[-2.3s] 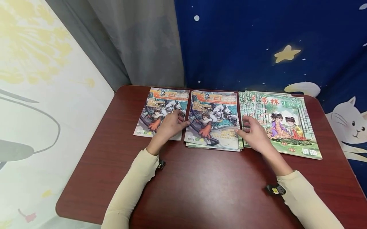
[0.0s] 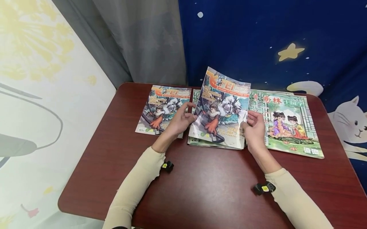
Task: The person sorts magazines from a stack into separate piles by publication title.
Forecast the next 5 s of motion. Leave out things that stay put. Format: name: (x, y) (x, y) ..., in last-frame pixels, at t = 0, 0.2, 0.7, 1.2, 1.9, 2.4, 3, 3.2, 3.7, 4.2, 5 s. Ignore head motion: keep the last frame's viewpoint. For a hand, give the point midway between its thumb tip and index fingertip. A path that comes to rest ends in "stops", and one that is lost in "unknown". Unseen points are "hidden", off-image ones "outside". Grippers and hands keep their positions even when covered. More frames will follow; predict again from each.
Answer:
magazine with orange title and warrior cover: (222, 111) (220, 108) (195, 110) (173, 110) (163, 115) stops
left hand: (193, 111) (189, 108) (167, 108) (146, 110) (136, 116) (136, 118) (132, 117) (133, 113) (157, 104) (187, 109) (195, 114)
right hand: (243, 117) (239, 114) (214, 112) (189, 110) (178, 114) (173, 116) (185, 118) (199, 118) (231, 114) (238, 115) (234, 118)

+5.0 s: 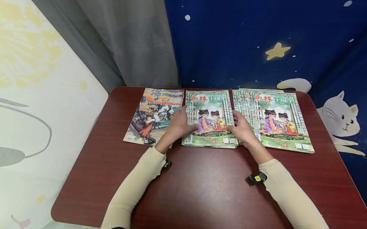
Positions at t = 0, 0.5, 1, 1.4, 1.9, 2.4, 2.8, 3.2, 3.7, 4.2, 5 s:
green magazine with two girls on the cover: (210, 118) (211, 118) (212, 118) (213, 119) (229, 114) (258, 112) (275, 116) (284, 121) (284, 122) (282, 122) (280, 122)
left hand: (188, 115) (187, 111) (190, 111) (190, 112) (202, 108) (228, 108) (240, 114) (251, 115) (252, 122) (254, 118) (254, 118)
right hand: (227, 117) (229, 116) (230, 114) (230, 112) (251, 108) (282, 107) (300, 113) (310, 118) (307, 117) (304, 119) (303, 123)

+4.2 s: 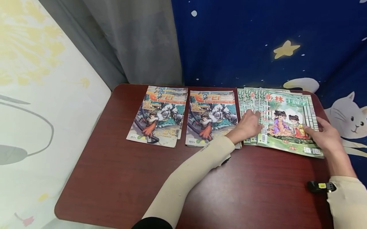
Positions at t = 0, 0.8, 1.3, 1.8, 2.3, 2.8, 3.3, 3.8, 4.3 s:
left hand: (260, 118) (260, 119) (260, 121) (240, 127) (200, 110) (188, 113) (189, 114) (189, 114) (192, 109)
right hand: (311, 120) (310, 123) (310, 123) (277, 115) (245, 116) (232, 113) (228, 114) stops

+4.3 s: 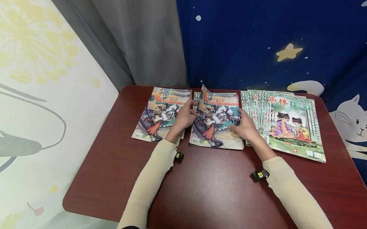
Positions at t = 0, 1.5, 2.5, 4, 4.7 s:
magazine with orange title and warrior cover: (217, 119) (182, 119) (158, 127) stops
left hand: (195, 109) (158, 106) (136, 115) (175, 102) (194, 109)
right hand: (231, 116) (203, 113) (178, 116) (229, 112) (231, 114)

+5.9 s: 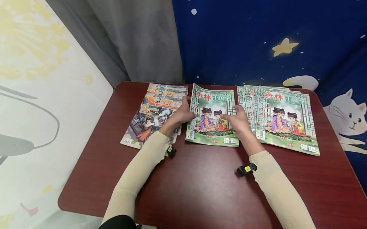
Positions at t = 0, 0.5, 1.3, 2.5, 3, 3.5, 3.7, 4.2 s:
green magazine with two girls on the cover: (213, 116) (212, 112) (228, 112) (290, 118) (296, 124) (294, 124) (292, 124) (291, 125)
left hand: (190, 107) (190, 102) (205, 97) (260, 101) (266, 106) (263, 107) stops
right hand: (226, 110) (229, 109) (250, 102) (315, 107) (321, 112) (319, 114) (317, 118) (315, 121)

